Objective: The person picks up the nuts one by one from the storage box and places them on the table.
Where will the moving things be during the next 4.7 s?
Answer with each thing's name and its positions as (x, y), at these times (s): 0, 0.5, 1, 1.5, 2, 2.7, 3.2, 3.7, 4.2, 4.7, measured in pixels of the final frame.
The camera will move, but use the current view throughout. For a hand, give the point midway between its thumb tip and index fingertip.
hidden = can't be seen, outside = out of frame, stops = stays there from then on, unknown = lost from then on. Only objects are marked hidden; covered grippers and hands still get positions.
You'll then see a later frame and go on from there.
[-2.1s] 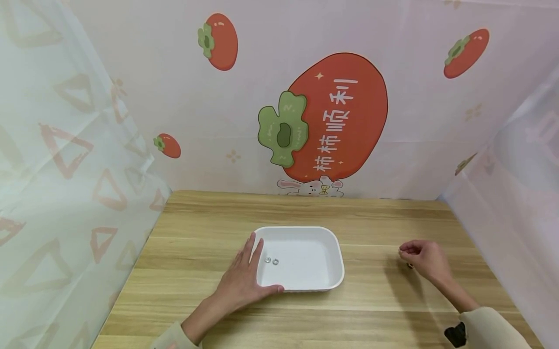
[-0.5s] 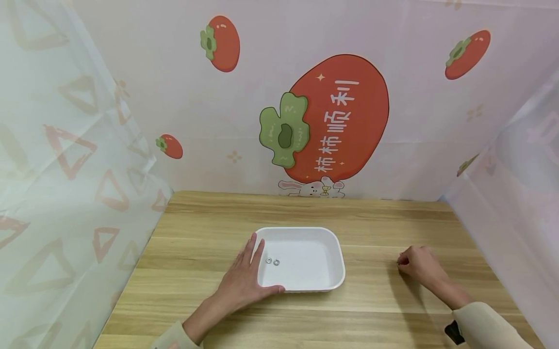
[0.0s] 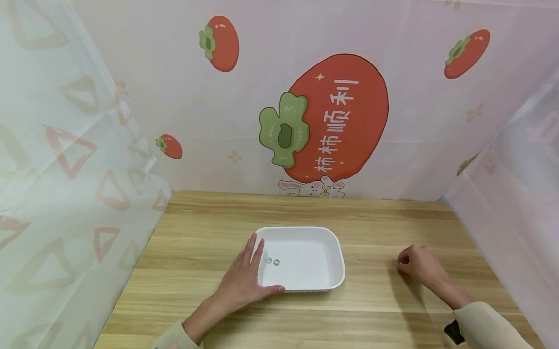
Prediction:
right hand: (396, 266) (379, 250) (354, 242) (325, 244) (297, 248) (281, 262) (278, 267) stops

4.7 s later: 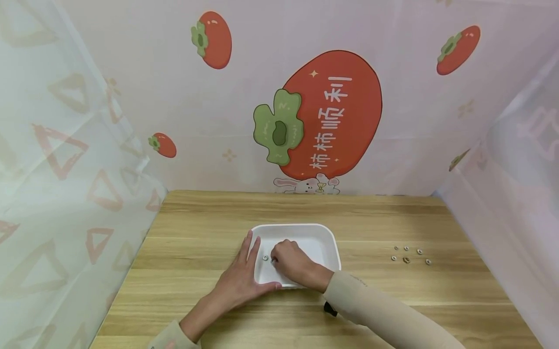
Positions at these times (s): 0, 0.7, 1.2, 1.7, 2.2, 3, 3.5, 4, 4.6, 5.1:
small silver nut: (273, 260) (279, 256) (283, 250) (289, 247) (298, 242) (321, 235) (337, 233) (354, 229) (367, 231) (377, 232)
right hand: (271, 265) (275, 259) (279, 254) (285, 252) (294, 246) (318, 240) (334, 236) (350, 232) (364, 232) (374, 233)

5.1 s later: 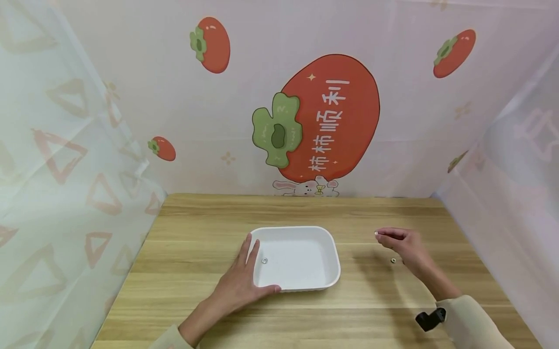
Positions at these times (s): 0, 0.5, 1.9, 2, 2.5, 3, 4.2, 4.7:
small silver nut: (376, 234) (380, 235) (386, 243) (385, 243) (383, 245) (382, 246) (385, 250) (385, 250)
right hand: (373, 234) (378, 235) (383, 246) (383, 246) (382, 247) (381, 249) (385, 252) (378, 241)

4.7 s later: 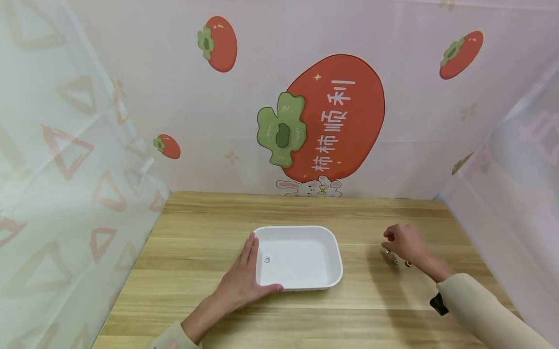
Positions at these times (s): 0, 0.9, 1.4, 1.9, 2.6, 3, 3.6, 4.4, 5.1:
right hand: (381, 242) (343, 232) (310, 238) (290, 247) (273, 256) (269, 261) (265, 262) (269, 260) (268, 255)

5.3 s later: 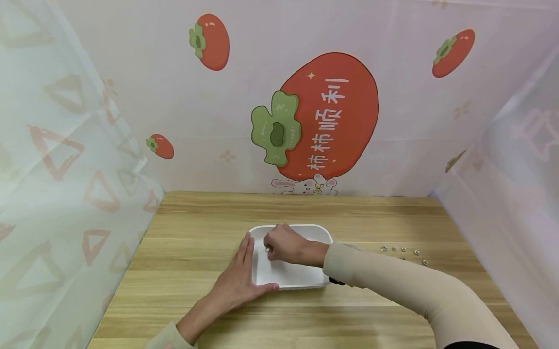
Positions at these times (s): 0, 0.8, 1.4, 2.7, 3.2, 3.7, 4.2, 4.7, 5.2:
small silver nut: (267, 249) (282, 246) (291, 245) (309, 241) (322, 241) (333, 242) (346, 245) (359, 245) (375, 243)
right hand: (265, 253) (277, 251) (288, 249) (305, 246) (319, 246) (329, 246) (342, 248) (355, 250) (372, 247)

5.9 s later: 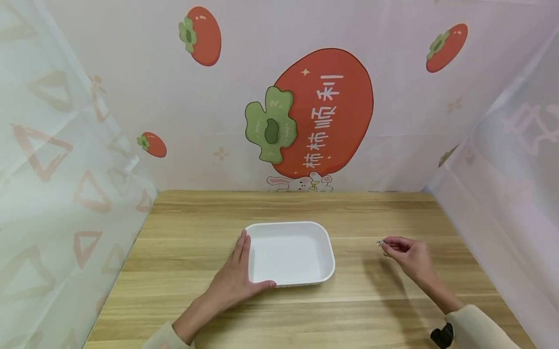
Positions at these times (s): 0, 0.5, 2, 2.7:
small silver nut: (383, 241) (384, 246) (378, 257) hidden
right hand: (381, 245) (382, 251) (376, 262) (377, 257)

